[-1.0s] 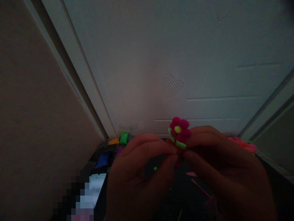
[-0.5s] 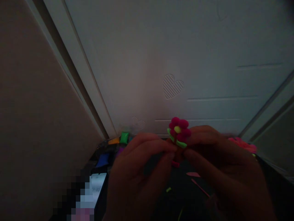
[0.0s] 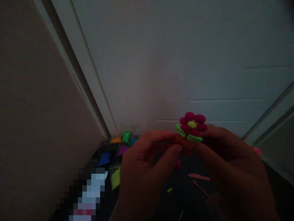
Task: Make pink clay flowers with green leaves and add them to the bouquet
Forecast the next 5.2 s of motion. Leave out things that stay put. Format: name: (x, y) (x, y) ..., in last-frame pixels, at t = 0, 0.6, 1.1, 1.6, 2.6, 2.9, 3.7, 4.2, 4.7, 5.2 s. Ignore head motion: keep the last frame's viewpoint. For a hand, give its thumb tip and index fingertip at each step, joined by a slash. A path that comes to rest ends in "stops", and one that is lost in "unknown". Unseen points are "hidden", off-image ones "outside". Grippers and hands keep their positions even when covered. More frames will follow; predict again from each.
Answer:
pink clay flower in a brown pot: (189, 132) (183, 121) (185, 120) (184, 120) (180, 121) (183, 117) (177, 124) (167, 134) stops
left hand: (181, 147)/(181, 137) (177, 132)/(179, 127) (177, 129)/(177, 124) (178, 131)/(175, 124) (170, 126)/(168, 126) (175, 129)/(175, 121) (166, 133)/(158, 116) (171, 139)/(165, 121) (169, 137)/(164, 120) (169, 136)/(164, 121)
right hand: (193, 145)/(192, 133) (185, 129)/(180, 125) (187, 131)/(181, 125) unknown

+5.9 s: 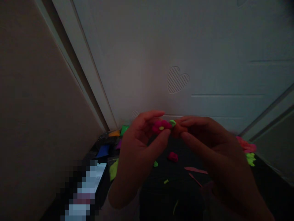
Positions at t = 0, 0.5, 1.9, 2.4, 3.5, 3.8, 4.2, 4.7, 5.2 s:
pink clay flower in a brown pot: (168, 127) (169, 128) (167, 127) (167, 127) (169, 126) (182, 116) (187, 128) (252, 153) (237, 158)
left hand: (171, 132)/(166, 115) (171, 130)/(167, 116) (169, 131)/(165, 112) (170, 130)/(166, 114) (171, 128)/(162, 110) (178, 132)/(160, 104) (188, 137)/(177, 115) (198, 137)/(185, 120) (192, 133)/(183, 120)
right hand: (180, 134)/(181, 126) (180, 134)/(181, 126) (179, 135)/(180, 126) (178, 134)/(178, 126) (180, 132)/(181, 126) (190, 125)/(188, 119) (189, 142)/(190, 133) (244, 160)/(245, 158) (235, 160)/(237, 158)

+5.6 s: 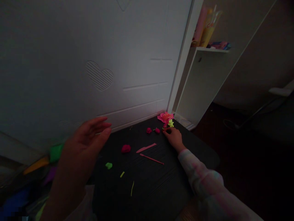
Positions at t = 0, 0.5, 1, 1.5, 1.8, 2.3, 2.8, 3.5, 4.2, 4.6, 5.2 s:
red-orange clay packet: (74, 165) (74, 165) (74, 165) (74, 165) (74, 165) (74, 165) (74, 165) (74, 165) (85, 161) (40, 187) outside
left hand: (111, 129)/(108, 120) (110, 129)/(107, 121) (109, 129)/(107, 121) (110, 129)/(106, 121) (109, 129)/(106, 121) (114, 136)/(109, 126) (70, 194)/(74, 183) (27, 192)/(22, 187) (88, 159)/(86, 154) (52, 189)/(46, 177) outside
right hand: (164, 132)/(166, 129) (165, 132)/(166, 129) (164, 132)/(167, 129) (165, 132)/(166, 129) (166, 131)/(168, 129) (172, 149)/(171, 147) (174, 168)/(173, 164) (176, 171)/(173, 168) (174, 170)/(173, 167) (162, 176)/(162, 168) outside

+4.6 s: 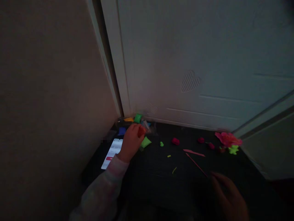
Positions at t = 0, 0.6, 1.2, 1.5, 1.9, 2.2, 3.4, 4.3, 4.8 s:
red-orange clay packet: (142, 130) (174, 181) (167, 188) (169, 185) (170, 187) (170, 187) (159, 163) (184, 200) (182, 207)
left hand: (144, 134)/(143, 127) (165, 186)/(172, 176) (163, 202)/(165, 180) (172, 200)/(169, 202) (173, 204)/(171, 206) (172, 202)/(171, 204) (160, 178)/(160, 177) (183, 193)/(183, 185) (183, 199)/(182, 191)
right hand: (211, 179)/(209, 175) (181, 188)/(174, 185) (176, 196)/(174, 202) (172, 203)/(167, 205) (170, 205)/(170, 210) (172, 205)/(172, 209) (171, 184)/(167, 178) (187, 200)/(182, 200) (186, 207)/(182, 205)

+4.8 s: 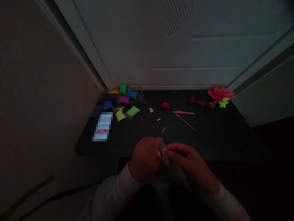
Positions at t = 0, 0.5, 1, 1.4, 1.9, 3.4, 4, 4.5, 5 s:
red-orange clay packet: (162, 154) (165, 158) (162, 154) (163, 154) (160, 137) (152, 139) (156, 149) (157, 135) (159, 133)
left hand: (164, 149)/(163, 144) (169, 153)/(168, 147) (159, 152)/(165, 142) (162, 159)/(166, 139) (160, 150)/(163, 148) (153, 143)/(151, 133) (154, 150)/(160, 136) (158, 147)/(159, 145) (158, 148)/(159, 144)
right hand: (165, 154)/(162, 153) (166, 154)/(165, 159) (167, 155)/(167, 161) (170, 155)/(173, 163) (162, 152)/(160, 155) (159, 138)/(155, 138) (159, 151)/(160, 156) stops

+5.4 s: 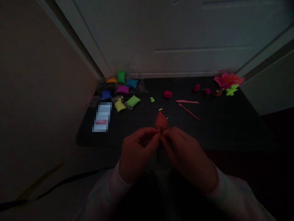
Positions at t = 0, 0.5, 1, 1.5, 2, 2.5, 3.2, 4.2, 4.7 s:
red-orange clay packet: (161, 122) (161, 123) (155, 123) (155, 122) (156, 123) (156, 125) (159, 133) (159, 149) (159, 155)
left hand: (159, 136)/(160, 134) (159, 134)/(158, 133) (153, 133)/(153, 134) (155, 135)/(155, 136) (158, 134)/(157, 135) (157, 136)/(159, 142) (161, 146)/(158, 126) (162, 155)/(159, 152) (161, 163)/(155, 162)
right hand: (162, 138)/(161, 143) (159, 137)/(159, 141) (156, 137)/(154, 138) (158, 135)/(157, 137) (159, 135)/(158, 136) (160, 136)/(159, 138) (163, 134)/(166, 137) (163, 152)/(160, 153) (168, 155)/(167, 157)

